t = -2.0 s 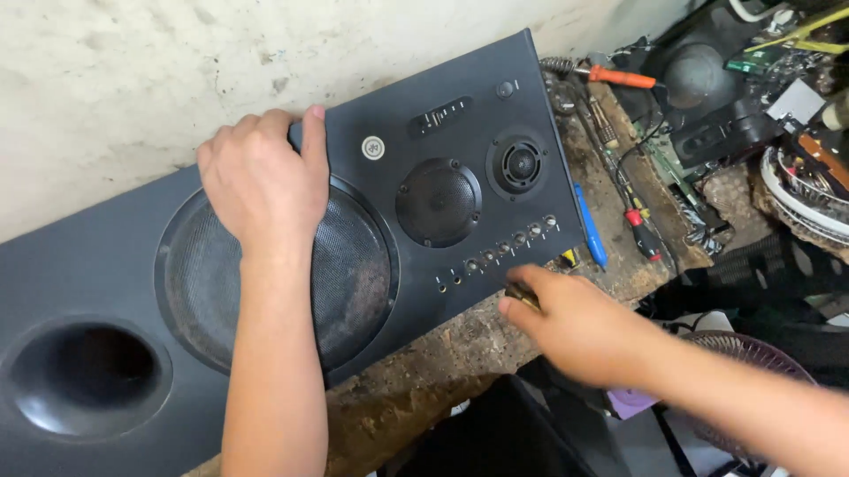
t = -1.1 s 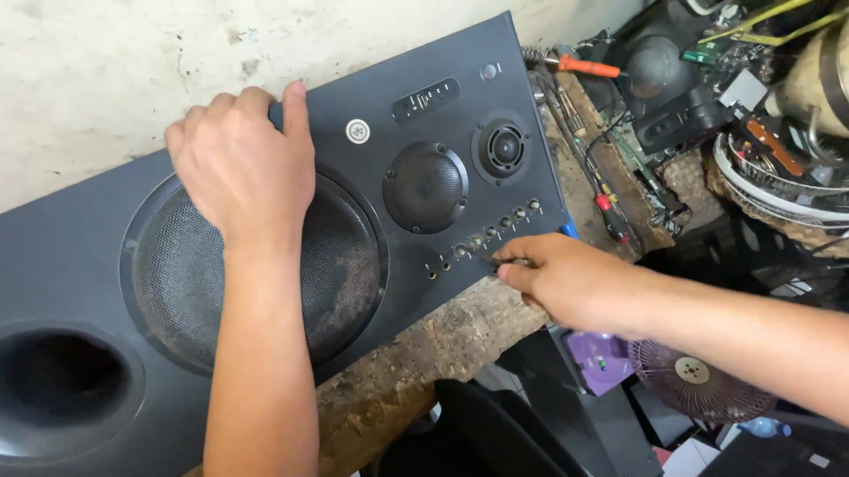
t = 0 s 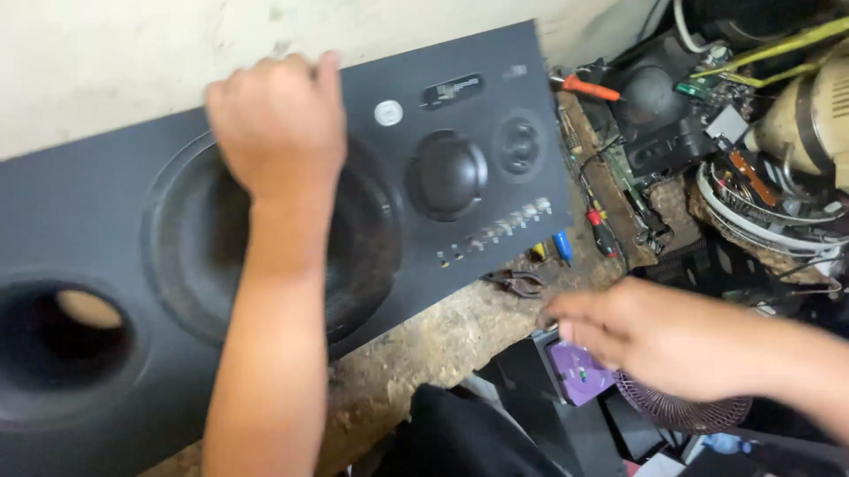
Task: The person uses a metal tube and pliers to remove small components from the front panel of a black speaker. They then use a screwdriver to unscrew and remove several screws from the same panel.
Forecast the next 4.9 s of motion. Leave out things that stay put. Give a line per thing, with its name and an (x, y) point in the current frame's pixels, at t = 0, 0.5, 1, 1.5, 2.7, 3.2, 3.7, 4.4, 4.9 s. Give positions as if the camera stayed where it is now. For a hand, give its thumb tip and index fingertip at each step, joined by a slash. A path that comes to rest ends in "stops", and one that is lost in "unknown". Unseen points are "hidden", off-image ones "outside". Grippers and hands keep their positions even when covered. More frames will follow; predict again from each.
silver metal tube: hidden hidden (599, 222) (532, 247) (491, 257) (479, 254) (510, 244) stops
dark-handled needle-nose pliers: (515, 281) (515, 281) (515, 281) (515, 281) (515, 281) (515, 281) (505, 288) (658, 296) (574, 285)
small amber-handled screwdriver: (548, 321) (489, 279) hidden hidden hidden hidden hidden hidden hidden
left hand: (328, 56)/(298, 90) (311, 34)/(296, 95) (331, 50)/(314, 101) (332, 61)/(312, 102) (329, 69)/(310, 92) (328, 63)/(300, 100) (316, 46)/(293, 86) (317, 49)/(299, 100) (313, 44)/(295, 93)
right hand: (551, 326)/(571, 343) (502, 231)/(511, 235) (602, 239)/(611, 224) (533, 259)/(525, 244) (519, 271)/(524, 272) (493, 256)/(494, 243) (518, 308)/(521, 281) (601, 296)/(627, 251) (571, 288)/(584, 270)

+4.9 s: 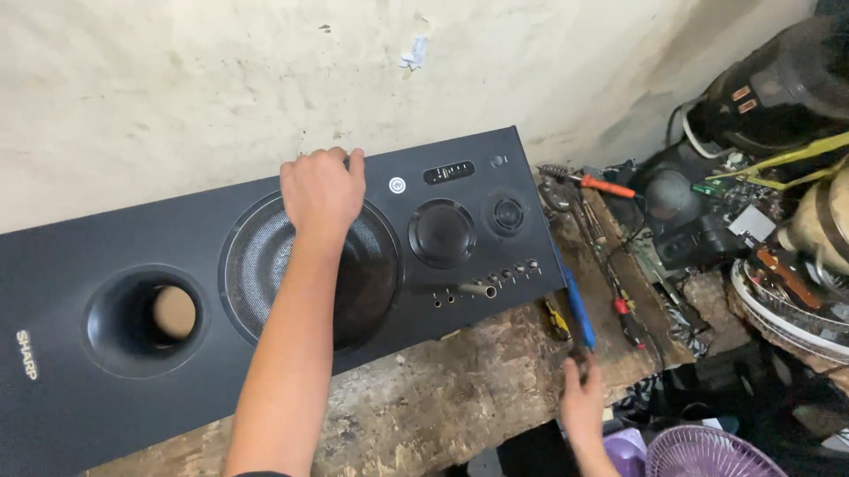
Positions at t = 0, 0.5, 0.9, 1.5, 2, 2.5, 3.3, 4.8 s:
silver metal tube: (476, 289) (476, 289) (452, 323) (443, 322) (444, 321) (461, 326) (466, 319) (566, 364)
dark-handled needle-nose pliers: (578, 360) (533, 374) stops
left hand: (355, 151)/(341, 181) (363, 166)/(349, 182) (369, 176)/(355, 196) (365, 178)/(354, 196) (366, 178)/(352, 194) (370, 182)/(352, 201) (370, 175)/(352, 193) (371, 166)/(358, 185)
right hand: (569, 359)/(586, 345) (512, 276)/(497, 299) (463, 313)/(467, 341) (465, 314)/(465, 348) (454, 324)/(473, 335) (494, 332)/(479, 317) (481, 325)/(494, 333) (544, 373)/(552, 366)

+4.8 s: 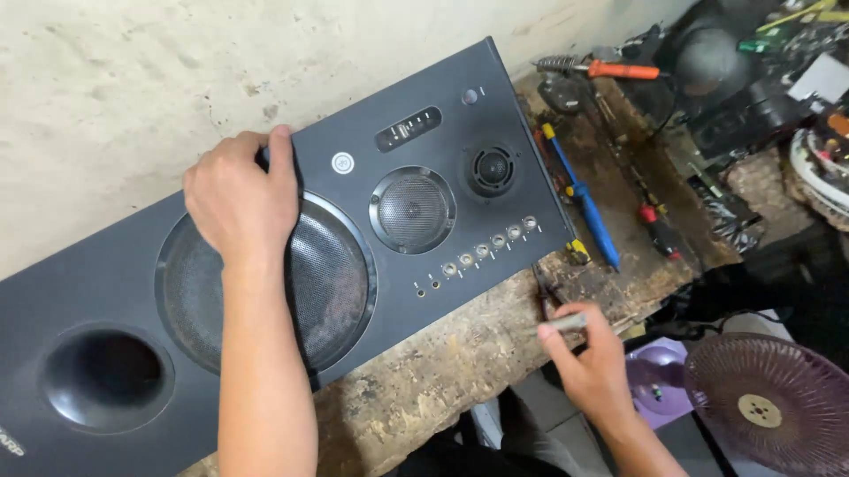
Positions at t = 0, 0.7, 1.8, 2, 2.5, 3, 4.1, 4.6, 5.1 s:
silver metal tube: (564, 323) (502, 304) (456, 277) (463, 273) (460, 286) (543, 319) (510, 321) stops
dark-handled needle-nose pliers: (547, 291) (547, 291) (547, 291) (547, 291) (547, 291) (547, 291) (577, 319) (540, 327) (555, 329)
left hand: (278, 132)/(276, 157) (281, 136)/(276, 157) (275, 142)/(267, 170) (282, 145)/(271, 170) (280, 148)/(269, 171) (270, 140)/(261, 173) (267, 131)/(269, 174) (276, 156)/(278, 173) (294, 185)/(282, 201)
right hand: (545, 329)/(554, 319) (501, 310)/(497, 293) (448, 280)/(464, 304) (459, 287)/(477, 284) (451, 296)/(461, 302) (528, 340)/(535, 326) (579, 330)/(586, 323) (551, 333)/(538, 351) (558, 355)/(559, 361)

